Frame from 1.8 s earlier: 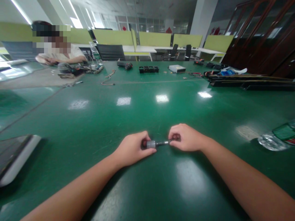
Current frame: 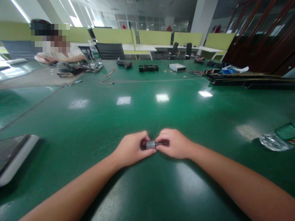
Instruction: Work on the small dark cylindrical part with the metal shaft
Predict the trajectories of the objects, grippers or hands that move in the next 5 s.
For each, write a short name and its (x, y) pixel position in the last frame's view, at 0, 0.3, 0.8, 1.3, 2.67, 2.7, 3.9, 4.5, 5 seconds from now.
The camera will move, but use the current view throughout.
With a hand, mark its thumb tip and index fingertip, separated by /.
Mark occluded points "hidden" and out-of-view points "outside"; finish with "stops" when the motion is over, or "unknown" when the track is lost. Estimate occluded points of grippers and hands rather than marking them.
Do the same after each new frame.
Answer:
right hand: (158, 148)/(156, 146) (158, 148)/(156, 147) (158, 147)/(157, 147) (159, 148)/(158, 147) (163, 148)/(163, 146) (164, 148)/(163, 146) (171, 145)/(170, 144) (171, 145)/(169, 144) (169, 146)/(166, 145)

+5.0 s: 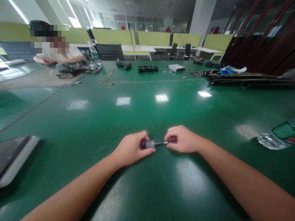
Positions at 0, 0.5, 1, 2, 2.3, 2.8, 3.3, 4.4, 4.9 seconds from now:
right hand: (169, 146)/(166, 144) (166, 147)/(157, 135) (162, 147)/(155, 139) (157, 147)/(155, 146) (157, 147)/(155, 146) (158, 147)/(157, 146) (159, 147)/(157, 146) (165, 146)/(163, 145) (168, 145)/(166, 144)

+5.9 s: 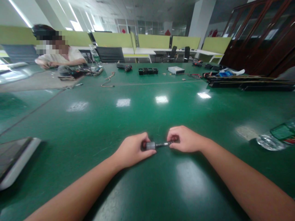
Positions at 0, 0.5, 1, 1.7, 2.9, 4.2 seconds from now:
right hand: (172, 146)/(170, 144) (171, 147)/(169, 144) (169, 147)/(168, 145) (166, 149)/(159, 141) (160, 149)/(158, 145) (159, 148)/(158, 147)

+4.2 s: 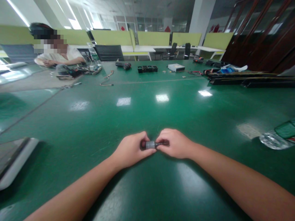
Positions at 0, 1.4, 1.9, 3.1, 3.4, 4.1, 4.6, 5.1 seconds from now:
right hand: (158, 147)/(157, 146) (160, 148)/(159, 146) (161, 148)/(161, 146) (170, 145)/(168, 144) (172, 145)/(170, 144) (171, 145)/(170, 144) (166, 148)/(158, 142) (164, 148)/(157, 141)

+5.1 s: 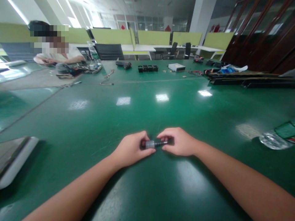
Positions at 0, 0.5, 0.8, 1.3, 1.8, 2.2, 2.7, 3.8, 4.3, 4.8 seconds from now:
right hand: (165, 148)/(158, 140) (159, 148)/(156, 145) (159, 147)/(156, 146) (159, 147)/(158, 146) (159, 148)/(159, 146) (159, 148)/(159, 146) (161, 147)/(160, 146) (166, 148)/(166, 145) (171, 144)/(170, 142) (170, 145)/(169, 144)

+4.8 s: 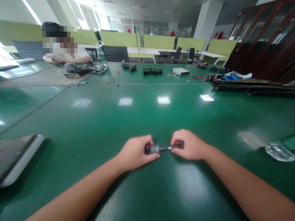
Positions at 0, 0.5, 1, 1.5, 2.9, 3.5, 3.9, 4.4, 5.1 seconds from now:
right hand: (174, 151)/(174, 149) (169, 153)/(162, 141) (166, 153)/(162, 147) (164, 153)/(162, 149) (165, 153)/(163, 151) (164, 154)/(164, 150) (165, 153)/(165, 151) (166, 153)/(165, 150) (169, 153)/(167, 151)

